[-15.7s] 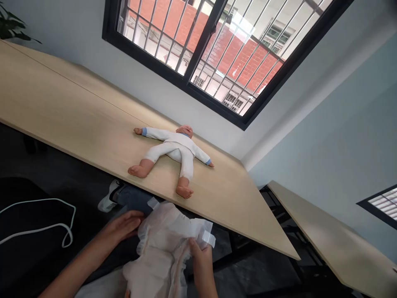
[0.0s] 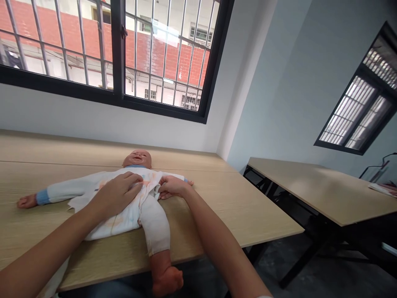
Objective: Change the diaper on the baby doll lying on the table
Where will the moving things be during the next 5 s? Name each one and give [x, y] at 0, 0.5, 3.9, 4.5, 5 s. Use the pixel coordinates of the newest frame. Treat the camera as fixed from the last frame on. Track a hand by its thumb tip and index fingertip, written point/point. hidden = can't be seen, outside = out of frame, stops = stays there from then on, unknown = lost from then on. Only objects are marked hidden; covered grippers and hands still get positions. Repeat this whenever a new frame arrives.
left hand: [142, 182]/[144, 183] [143, 183]/[145, 183] [144, 188]/[147, 187] [146, 188]/[152, 188] [146, 187]/[152, 187]
right hand: [156, 194]/[155, 191] [154, 194]/[155, 198] [159, 198]/[161, 192] [167, 196]/[167, 194] [175, 191]/[175, 190]

